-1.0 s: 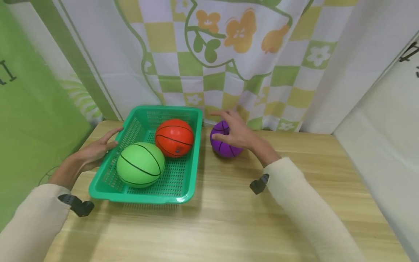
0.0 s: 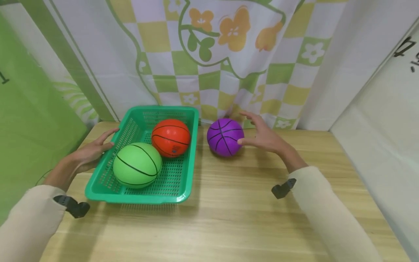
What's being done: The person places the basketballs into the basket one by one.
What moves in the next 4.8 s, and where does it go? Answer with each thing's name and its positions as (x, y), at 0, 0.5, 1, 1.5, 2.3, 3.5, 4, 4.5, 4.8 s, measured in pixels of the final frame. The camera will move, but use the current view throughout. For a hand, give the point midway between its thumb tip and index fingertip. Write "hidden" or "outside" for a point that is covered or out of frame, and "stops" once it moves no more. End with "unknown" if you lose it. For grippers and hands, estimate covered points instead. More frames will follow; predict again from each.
purple basketball: (225, 138) (225, 138) (225, 138) (226, 138) (224, 139) (211, 134) (195, 136) (177, 141) (172, 141)
right hand: (241, 128) (246, 130) (242, 130) (233, 132) (229, 134) (219, 128) (204, 129) (186, 135) (181, 136)

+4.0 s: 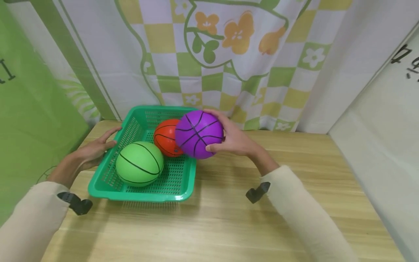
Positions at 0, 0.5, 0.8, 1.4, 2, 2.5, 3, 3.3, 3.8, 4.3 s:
purple basketball: (200, 135) (182, 140) (177, 140) (173, 141) (171, 144) (170, 143) (169, 150) stops
right hand: (207, 129) (190, 134) (185, 135) (184, 136) (172, 145) (177, 150) (171, 143) (170, 147) (173, 153) (176, 156)

